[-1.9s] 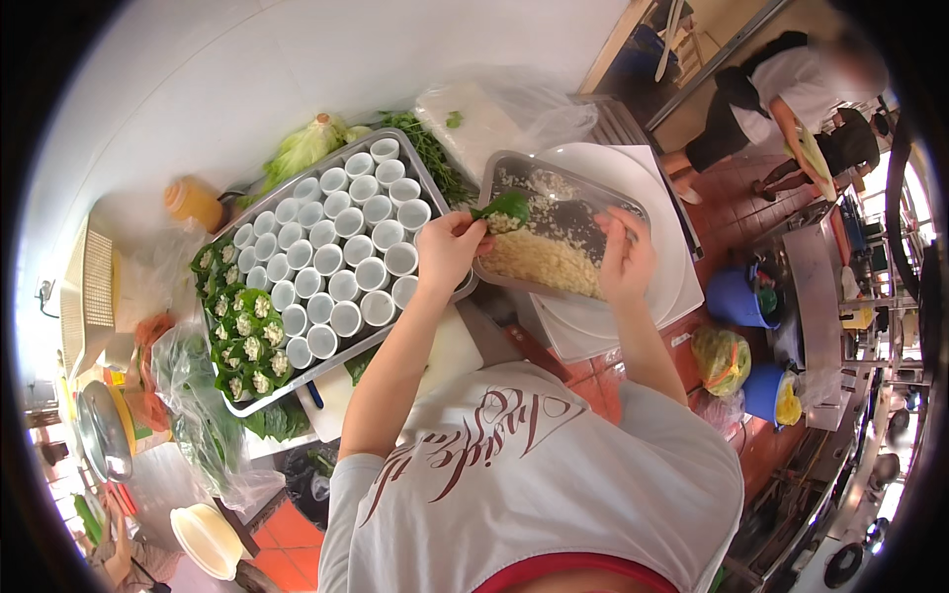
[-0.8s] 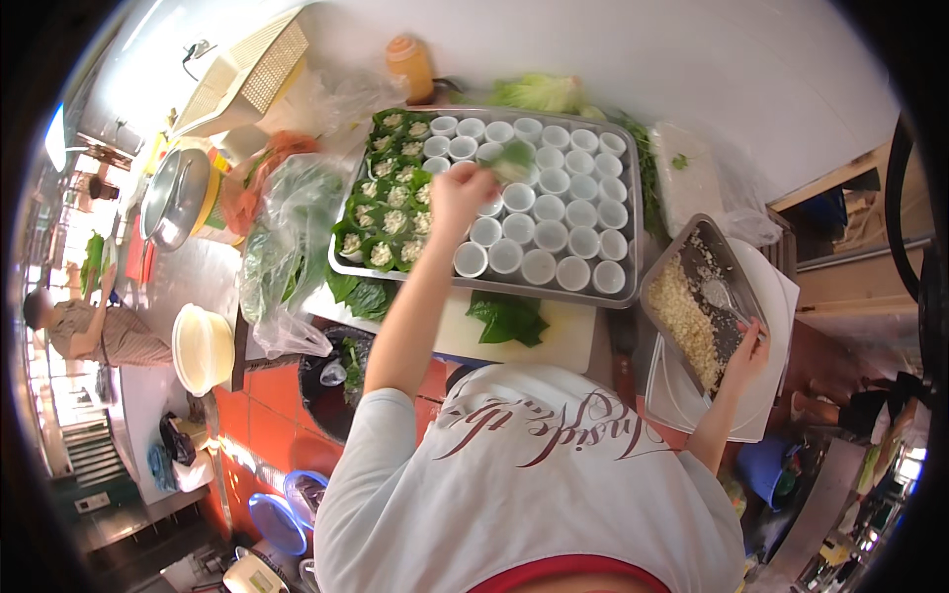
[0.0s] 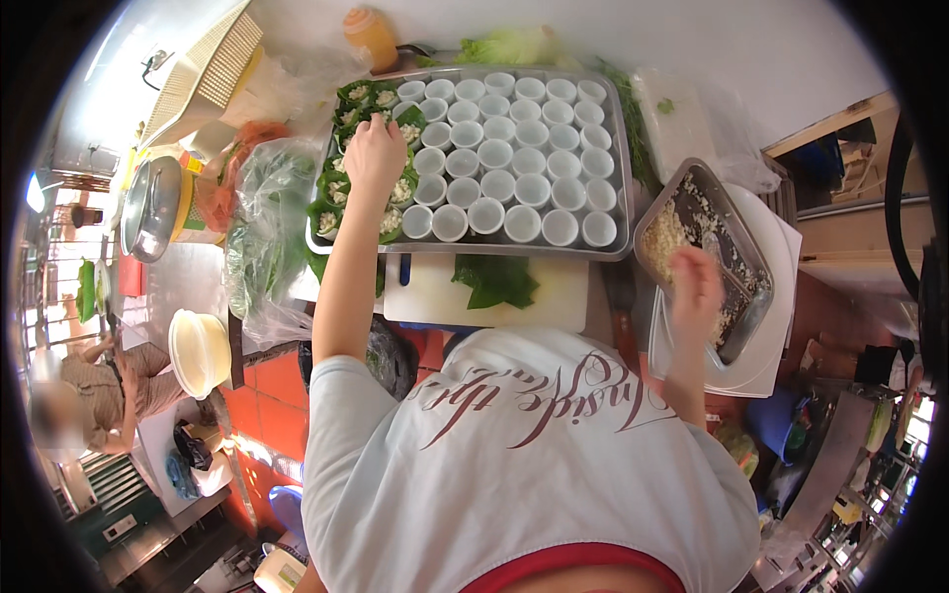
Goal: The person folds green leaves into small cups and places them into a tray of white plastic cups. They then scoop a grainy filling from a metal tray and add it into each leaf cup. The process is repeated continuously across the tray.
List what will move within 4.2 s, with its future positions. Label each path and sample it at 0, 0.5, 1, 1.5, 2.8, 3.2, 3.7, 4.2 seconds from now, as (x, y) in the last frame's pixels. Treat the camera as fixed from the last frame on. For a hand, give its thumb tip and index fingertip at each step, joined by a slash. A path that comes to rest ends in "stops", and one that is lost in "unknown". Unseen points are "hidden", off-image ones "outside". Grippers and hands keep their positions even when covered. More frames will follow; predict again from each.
metal spoon: (718, 270) (718, 270) (718, 270) (718, 270) (750, 275) (707, 228) (758, 255) (738, 242)
green leaf: hidden (499, 279) (524, 284) (551, 287) (553, 248) (614, 230) (686, 229) (675, 214)
left hand: (395, 126)/(385, 128) (486, 301)/(470, 303) (502, 291)/(497, 281) (540, 288)/(544, 268) (540, 232)/(542, 228) (595, 215)/(597, 214) (666, 215)/(663, 213) (654, 201)/(653, 201)
right hand: (674, 264)/(673, 254) (545, 291)/(540, 278) (537, 289)/(524, 270) (556, 289)/(565, 273) (762, 277)/(754, 277) (737, 234)/(726, 228) (784, 282)/(778, 268) (753, 265)/(753, 255)

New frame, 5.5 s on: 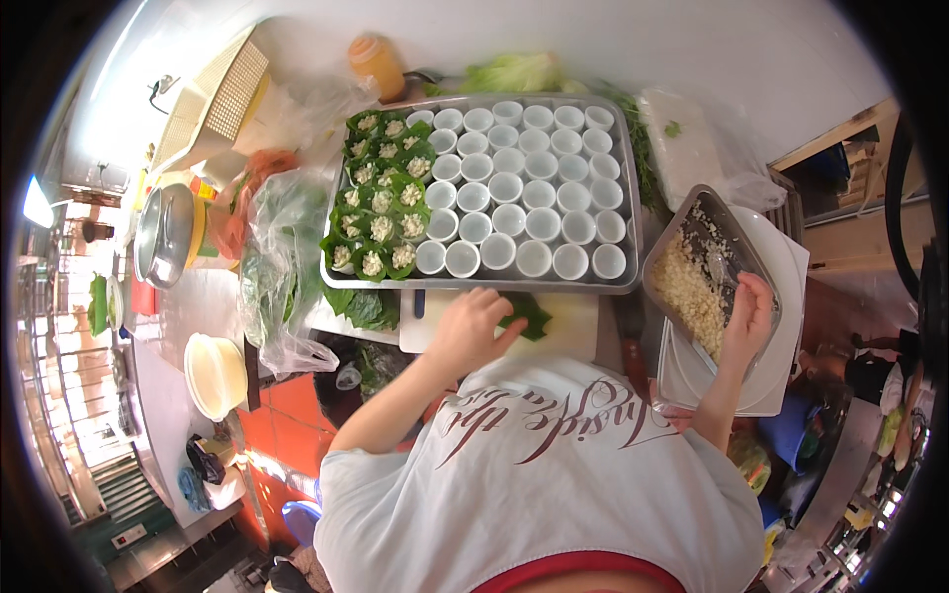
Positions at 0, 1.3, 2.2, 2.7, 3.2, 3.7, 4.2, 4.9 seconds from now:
metal spoon: (727, 276) (726, 278) (726, 278) (726, 278) (725, 274) (714, 266) (748, 283) (738, 277)
green leaf: (519, 313) (528, 332) (526, 298) (591, 346) (579, 330) (626, 266) (694, 259) (682, 233)
left hand: (506, 308)/(496, 293) (499, 349)/(504, 335) (528, 307)/(521, 288) (572, 323)/(576, 312) (565, 308)/(566, 302) (606, 253)/(605, 251) (676, 243)/(674, 248) (656, 223)/(655, 228)
right hand: (742, 286)/(743, 277) (547, 325)/(545, 308) (557, 321)/(546, 302) (619, 313)/(628, 275) (751, 301)/(754, 294) (745, 275)/(735, 268) (769, 311)/(768, 298) (766, 295)/(757, 287)

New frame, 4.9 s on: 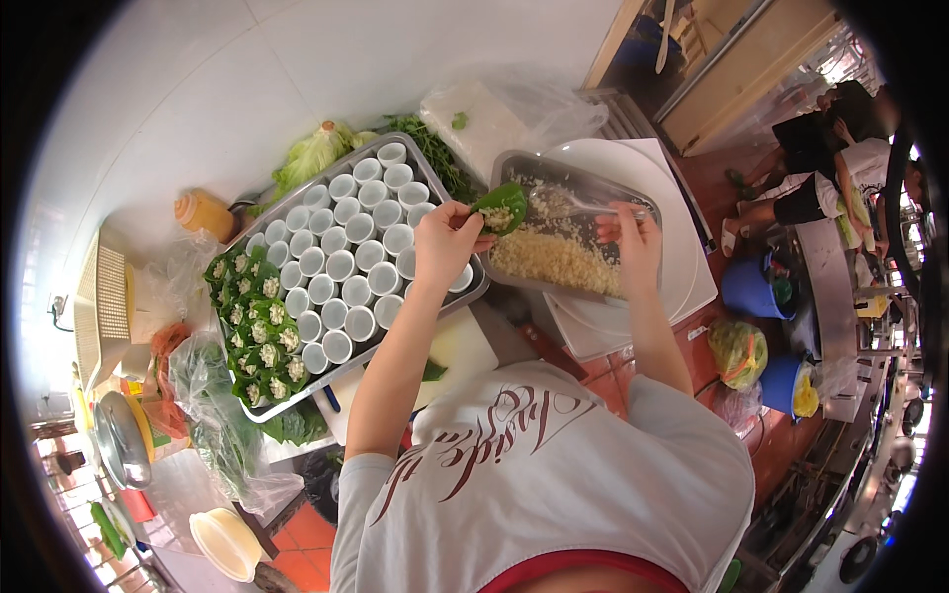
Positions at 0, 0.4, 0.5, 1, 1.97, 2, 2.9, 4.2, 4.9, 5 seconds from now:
metal spoon: (584, 209) (582, 211) (581, 201) (609, 211) (569, 214) (568, 214) (585, 212) (585, 212) (625, 216) (632, 244)
green leaf: (501, 209) (506, 209) (493, 210) (256, 232) (253, 240) stops
green leaf: hidden hidden hidden (401, 369) (401, 369) (406, 367) (426, 374) (458, 344) (431, 343) (431, 343)
left hand: (477, 215)/(480, 220) (480, 214)/(483, 216) (464, 211)/(467, 212) (247, 242)/(244, 242) (392, 364)/(374, 377) (394, 367)/(375, 377) (441, 382)/(420, 347) (444, 337)/(441, 327) (415, 341)/(414, 337) (415, 340)/(413, 338)
right hand: (624, 206)/(612, 204) (607, 210)/(601, 196) (608, 205)/(605, 193) (628, 217)/(635, 201) (580, 235)/(575, 227) (574, 236)/(568, 228) (439, 379)/(422, 352) (472, 332)/(464, 308) (654, 239)/(652, 234) (662, 242)/(659, 239)

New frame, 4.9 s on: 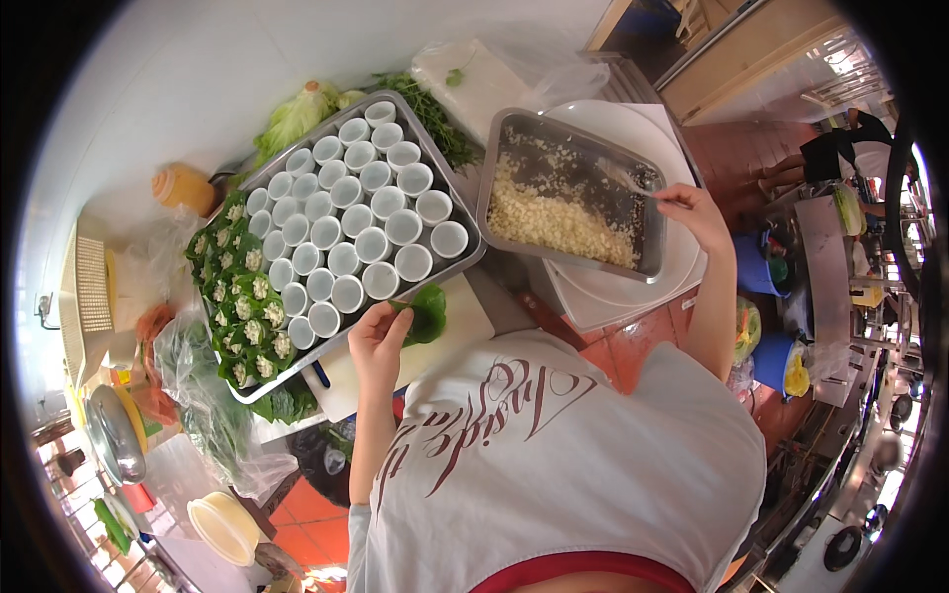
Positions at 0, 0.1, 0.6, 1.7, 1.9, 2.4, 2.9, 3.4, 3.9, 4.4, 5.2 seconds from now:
metal spoon: (629, 182) (636, 212) (597, 188) (570, 190) (610, 161) (593, 202) (593, 202) (593, 202) (593, 202) (593, 202) (608, 203)
green leaf: (424, 314) (424, 314) (428, 304) (506, 192) (420, 210) (303, 327) stops
green leaf: hidden hidden hidden hidden (398, 335) (398, 335) (397, 334) (390, 334) (413, 320) (439, 311) (433, 313)
left hand: (406, 311)/(405, 307) (406, 311)/(404, 308) (416, 307)/(415, 303) (484, 201)/(480, 197) (398, 229)/(395, 225) (297, 337)/(291, 334) (403, 351)/(394, 334) (387, 341)/(396, 335) (412, 329)/(386, 302) (437, 320)/(422, 290) (411, 309)/(408, 302)
right hand: (659, 208)/(656, 202) (667, 211)/(663, 208) (626, 175)/(615, 177) (619, 204)/(611, 193) (654, 180)/(648, 170) (636, 172)/(644, 152) (524, 234)/(516, 227) (457, 337)/(433, 311) (430, 306)/(418, 295) (450, 312)/(444, 291) (621, 223)/(631, 221)

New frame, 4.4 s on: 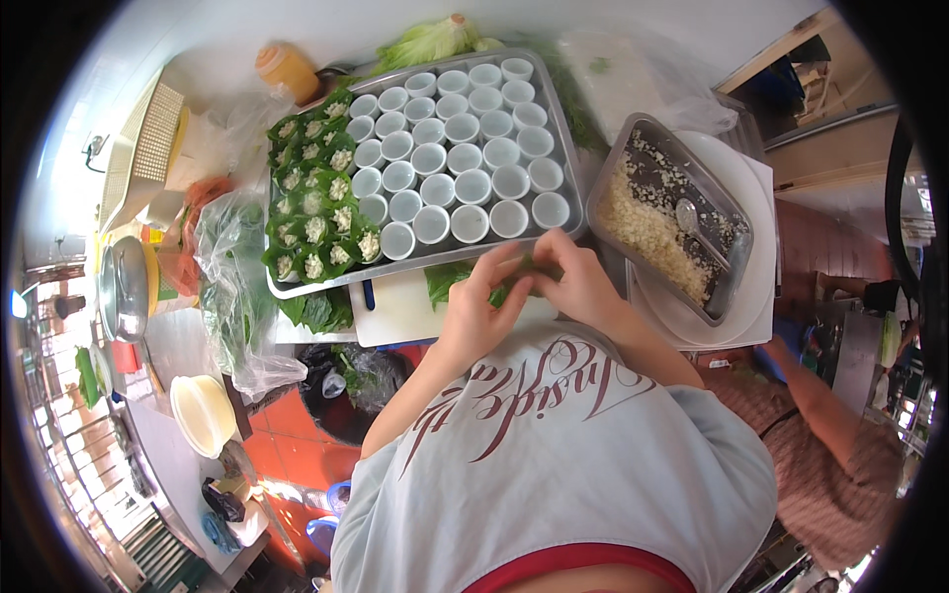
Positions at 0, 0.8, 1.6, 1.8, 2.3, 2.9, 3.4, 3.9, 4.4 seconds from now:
metal spoon: (697, 230) (697, 237) (681, 222) (683, 204) (684, 221) (704, 203) (701, 196) (697, 223) (692, 228)
green leaf: (526, 273) (516, 273) (525, 254) (571, 219) (638, 191) (630, 176) (609, 168) (380, 207) (375, 209)
left hand: (514, 281)/(511, 247) (491, 262)/(491, 254) (504, 241)/(506, 238) (546, 210)/(548, 209) (624, 187)/(620, 185) (605, 172)/(605, 174) (579, 163)/(580, 161) (358, 208)/(357, 207) (410, 249)/(403, 240)
right hand: (529, 278)/(531, 256) (703, 260)/(710, 263) (702, 231)/(700, 231) (715, 211)/(704, 210) (713, 240)/(714, 226) (734, 222)/(723, 215) (722, 218)/(720, 211) (721, 225)/(728, 242) (716, 234)/(727, 233)

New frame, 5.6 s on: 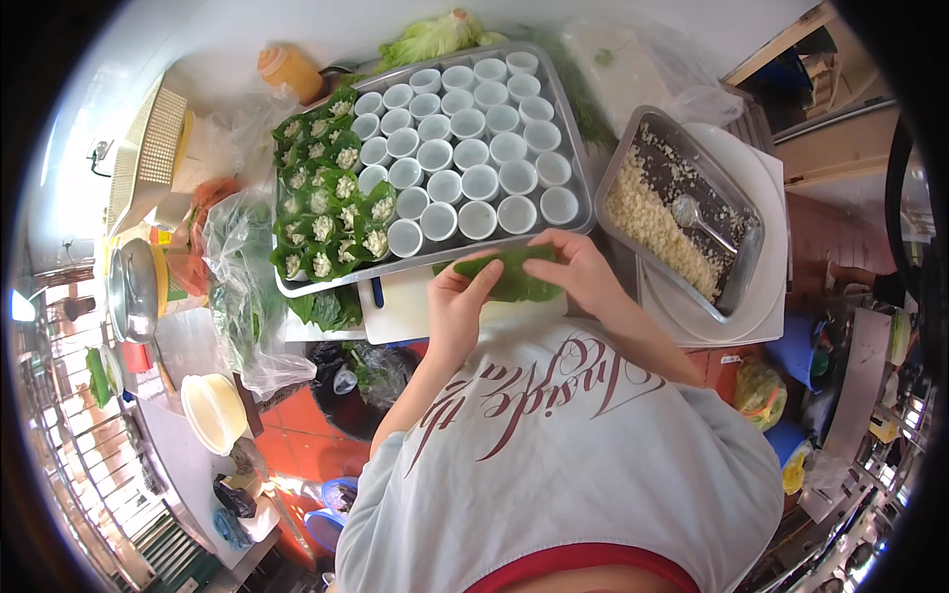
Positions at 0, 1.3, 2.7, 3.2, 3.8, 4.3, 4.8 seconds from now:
metal spoon: (700, 222) (697, 219) (704, 194) (684, 192) (700, 216) (702, 230) (702, 230)
green leaf: (512, 273) (508, 278) (628, 170) (631, 176) (573, 144) (372, 169) (371, 170)
left hand: (497, 266)/(493, 247) (497, 264)/(499, 257) (606, 169)/(604, 171) (619, 171)/(617, 172) (539, 148)/(536, 144) (355, 180)/(355, 177) (414, 233)/(408, 232)
right hand: (528, 268)/(521, 257) (710, 250)/(717, 241) (730, 202)/(720, 197) (710, 226)/(712, 208) (727, 220)/(738, 211) (737, 195)/(759, 176) (639, 210)/(638, 200)

